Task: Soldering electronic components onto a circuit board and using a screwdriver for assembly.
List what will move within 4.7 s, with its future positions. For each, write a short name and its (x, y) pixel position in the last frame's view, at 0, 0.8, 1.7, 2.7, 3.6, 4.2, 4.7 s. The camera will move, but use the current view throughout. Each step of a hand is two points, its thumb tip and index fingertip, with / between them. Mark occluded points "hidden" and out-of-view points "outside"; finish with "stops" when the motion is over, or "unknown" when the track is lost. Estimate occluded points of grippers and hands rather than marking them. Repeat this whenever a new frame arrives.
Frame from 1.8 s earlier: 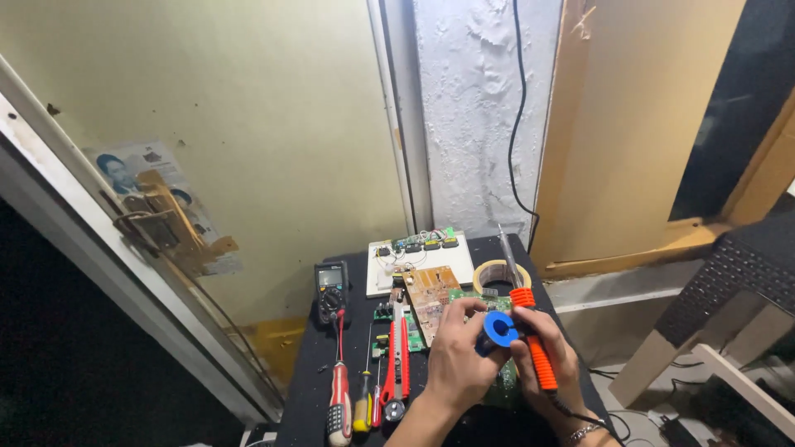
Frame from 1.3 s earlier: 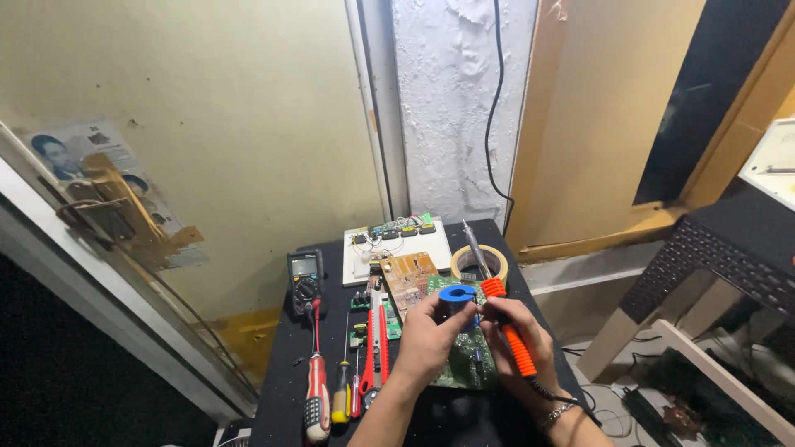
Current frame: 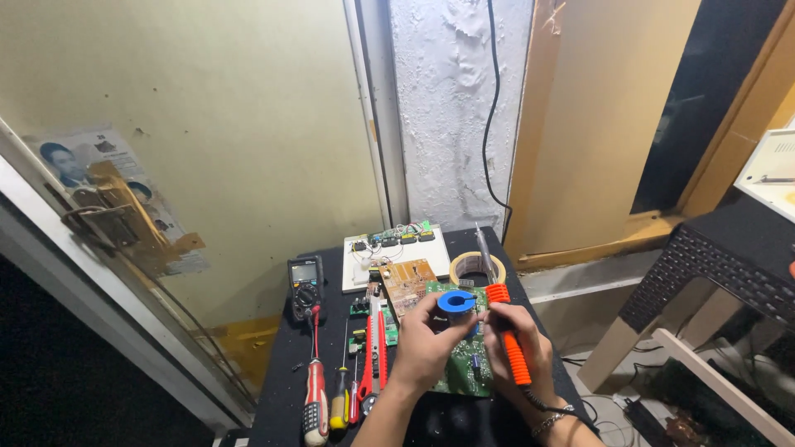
orange soldering iron: (499, 302) (528, 277) (510, 292) stops
blue solder spool: (456, 309) (392, 292) (398, 295) stops
left hand: (480, 319)/(471, 304) (412, 287)/(393, 289) (414, 292)/(403, 297) stops
right hand: (486, 329)/(496, 306) (543, 265)/(531, 269) (526, 276)/(516, 284) stops

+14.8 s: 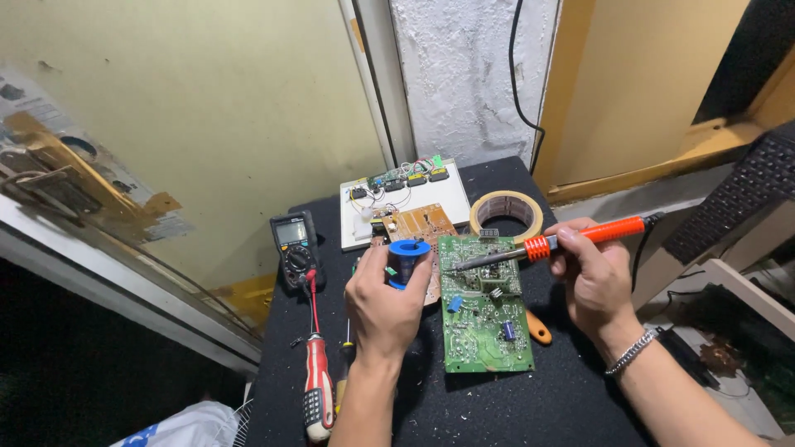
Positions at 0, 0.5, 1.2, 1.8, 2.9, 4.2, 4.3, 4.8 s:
orange soldering iron: (544, 246) (543, 246) (543, 247) (544, 247) (544, 247) (559, 239) (568, 238) (565, 236)
blue solder spool: (409, 262) (409, 260) (410, 262) (412, 263) (412, 263) (399, 258) (412, 262) (439, 394)
left hand: (428, 256)/(408, 263) (429, 255)/(408, 264) (431, 256)/(412, 265) (434, 257)/(412, 266) (434, 257)/(413, 266) (424, 255)/(401, 251) (431, 267)/(382, 237) (461, 433)/(429, 384)
right hand: (562, 229)/(548, 232) (559, 229)/(548, 231) (559, 230)/(548, 231) (560, 229)/(550, 231) (559, 229)/(549, 232) (580, 225)/(568, 230) (588, 222)/(575, 230) (586, 222)/(576, 233)

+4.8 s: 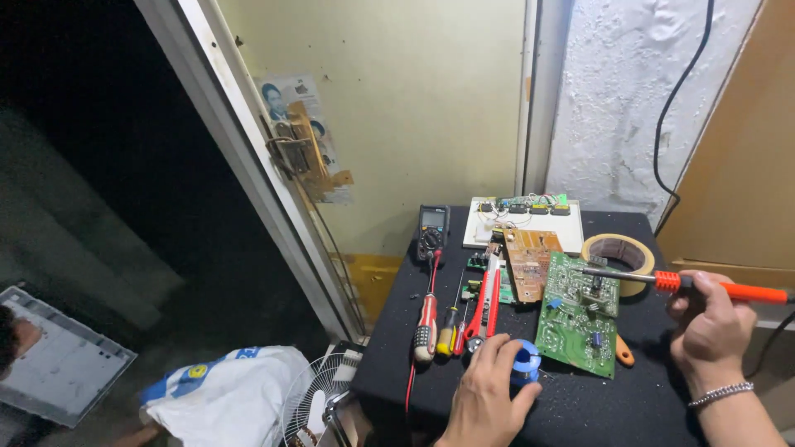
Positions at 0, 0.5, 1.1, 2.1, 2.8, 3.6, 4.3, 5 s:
orange soldering iron: (676, 282) (678, 278) (670, 280) (656, 279) (649, 280) stops
tiny dark electronic component: (415, 296) hidden hidden (551, 268) stops
left hand: (537, 387)/(521, 345) (414, 297)/(411, 289) (503, 262)/(509, 262) (543, 264)/(550, 264) (549, 267)/(549, 268) stops
right hand: (700, 274)/(688, 282) (703, 270)/(692, 276) (695, 272)/(681, 275) (681, 270)/(665, 274) (671, 267)/(661, 275) stops

